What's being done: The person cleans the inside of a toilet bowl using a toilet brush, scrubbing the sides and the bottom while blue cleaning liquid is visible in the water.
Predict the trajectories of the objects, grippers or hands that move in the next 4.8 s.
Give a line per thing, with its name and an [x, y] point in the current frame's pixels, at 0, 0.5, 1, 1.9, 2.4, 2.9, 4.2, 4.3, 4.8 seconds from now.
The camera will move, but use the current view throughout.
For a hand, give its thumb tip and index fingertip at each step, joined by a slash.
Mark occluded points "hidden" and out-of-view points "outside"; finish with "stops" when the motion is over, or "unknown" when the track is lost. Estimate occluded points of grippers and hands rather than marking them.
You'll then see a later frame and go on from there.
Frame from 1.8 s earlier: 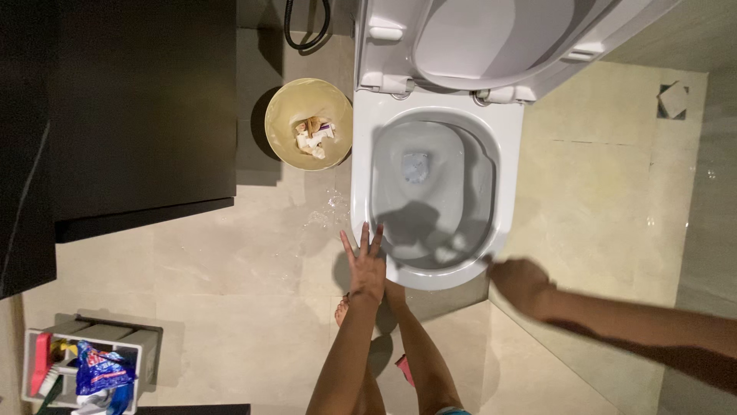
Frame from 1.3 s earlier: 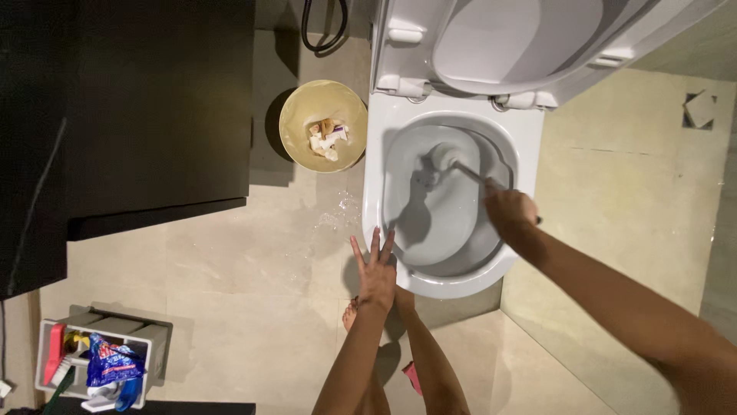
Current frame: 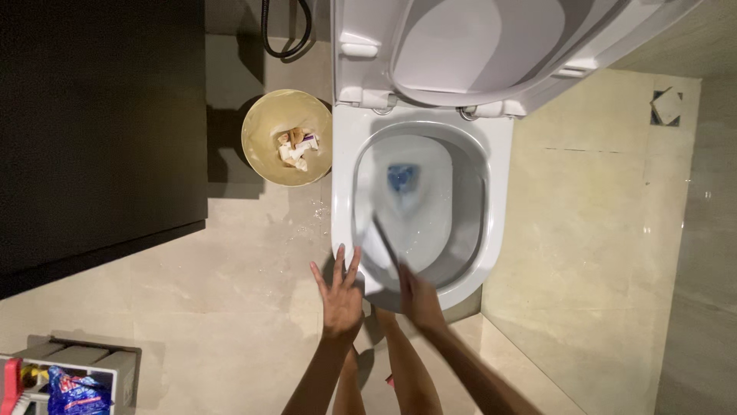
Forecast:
toilet brush with white bristles and grey handle: [386, 244] [408, 304] [386, 244] [408, 192] [426, 201] [418, 235] [470, 277] [474, 262] [409, 280]
right hand: [406, 270]/[403, 256] [437, 347]/[431, 322] [411, 287]/[408, 268] [415, 199]/[412, 200] [447, 234]/[446, 217] [423, 271]/[425, 259] [500, 313]/[492, 289] [503, 307]/[493, 280] [446, 305]/[438, 290]

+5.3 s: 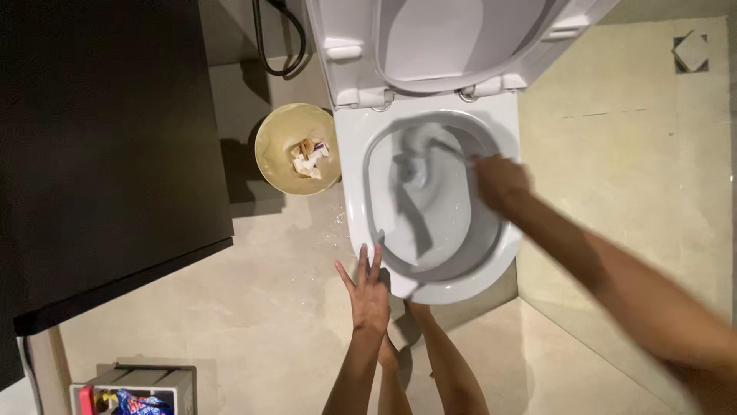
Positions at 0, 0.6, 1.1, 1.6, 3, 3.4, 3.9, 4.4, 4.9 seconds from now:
toilet brush with white bristles and grey handle: [450, 152] [500, 217] [436, 183] [413, 180] [468, 157] [440, 237] [405, 182] [413, 180] [430, 195]
left hand: [373, 298]/[376, 299] [383, 286]/[380, 294] [379, 288]/[377, 289] [369, 284]/[370, 285] [369, 289]/[371, 283] [369, 298]/[371, 284] [372, 288]/[373, 291] [370, 290]/[372, 295] [364, 293]/[371, 292]
right hand: [485, 177]/[476, 162] [536, 257]/[530, 229] [456, 189]/[456, 195] [421, 189]/[419, 190] [517, 187]/[492, 163] [471, 253]/[460, 243] [407, 202]/[408, 208] [414, 204]/[416, 203] [449, 223]/[452, 210]

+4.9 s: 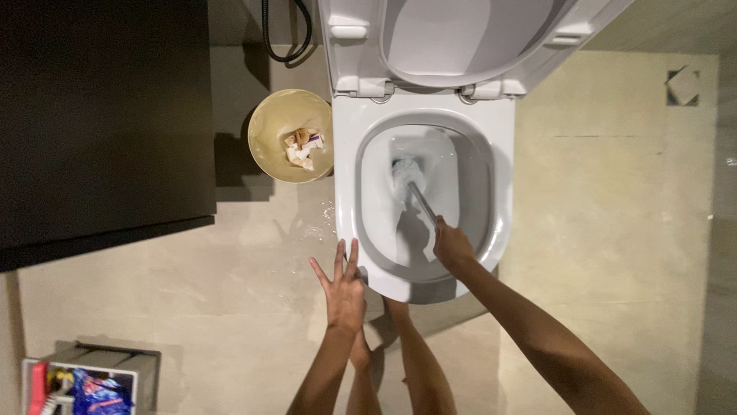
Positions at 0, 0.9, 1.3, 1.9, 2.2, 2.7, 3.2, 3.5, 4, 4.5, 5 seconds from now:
toilet brush with white bristles and grey handle: [421, 201] [487, 219] [389, 239] [499, 253] [426, 163] [503, 248] [391, 187] [477, 182] [462, 176] [426, 173] [402, 187]
left hand: [348, 292]/[356, 291] [350, 287]/[354, 277] [348, 289]/[354, 285] [349, 289]/[355, 271] [349, 289]/[355, 275] [352, 287]/[355, 275] [353, 291]/[354, 281] [354, 290]/[356, 277] stops
right hand: [438, 229]/[442, 217] [525, 255]/[507, 229] [413, 264]/[411, 264] [538, 290]/[519, 256] [454, 208]/[455, 187] [540, 292]/[532, 268] [409, 219]/[410, 209] [482, 199]/[474, 197] [455, 205]/[449, 213] [435, 209]/[437, 206] [425, 237]/[423, 211]

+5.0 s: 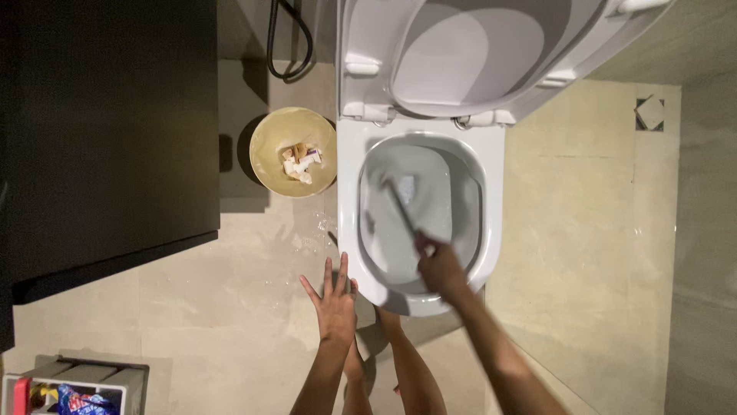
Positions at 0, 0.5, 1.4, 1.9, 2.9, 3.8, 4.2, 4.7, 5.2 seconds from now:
toilet brush with white bristles and grey handle: [398, 205] [437, 190] [393, 193] [450, 296] [408, 211] [449, 265] [469, 215] [466, 226] [477, 273]
left hand: [344, 304]/[351, 287] [350, 302]/[351, 291] [353, 294]/[353, 287] [359, 295]/[354, 293] [359, 294]/[354, 291] [364, 305]/[348, 278] [363, 316]/[349, 281] [355, 324]/[350, 284] [358, 318]/[350, 283]
right hand: [421, 253]/[419, 227] [437, 241]/[437, 230] [393, 224]/[393, 226] [480, 313]/[473, 281] [414, 233]/[409, 228] [467, 292]/[460, 268] [505, 269]/[492, 234] [505, 268]/[488, 234] [507, 308]/[489, 276]

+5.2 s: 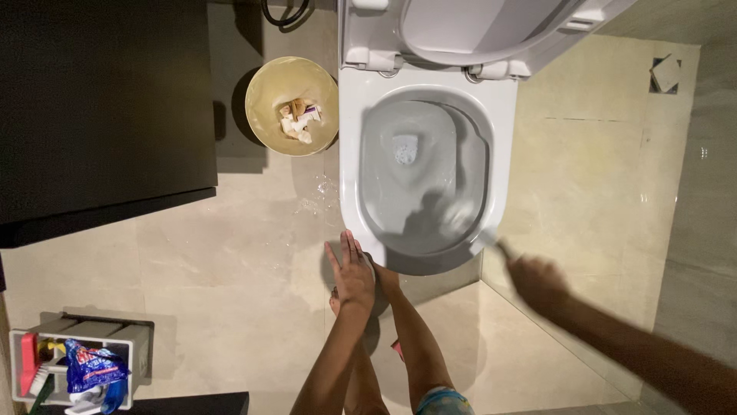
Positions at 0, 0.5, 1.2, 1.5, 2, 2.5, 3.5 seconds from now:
toilet brush with white bristles and grey handle: [484, 235] [486, 159] [421, 158] [415, 152] [421, 177] [473, 137] [402, 184]
left hand: [360, 279]/[352, 243] [355, 284]/[353, 243] [365, 274]/[357, 244] [368, 272]/[359, 242] [367, 281]/[353, 248] [358, 285]/[352, 247] [387, 245]/[379, 251]
right hand: [513, 271]/[497, 239] [527, 208]/[514, 175] [437, 177]/[432, 179] [421, 159]/[425, 158] [437, 207]/[436, 194] [507, 186]/[494, 156] [419, 224]/[421, 220]

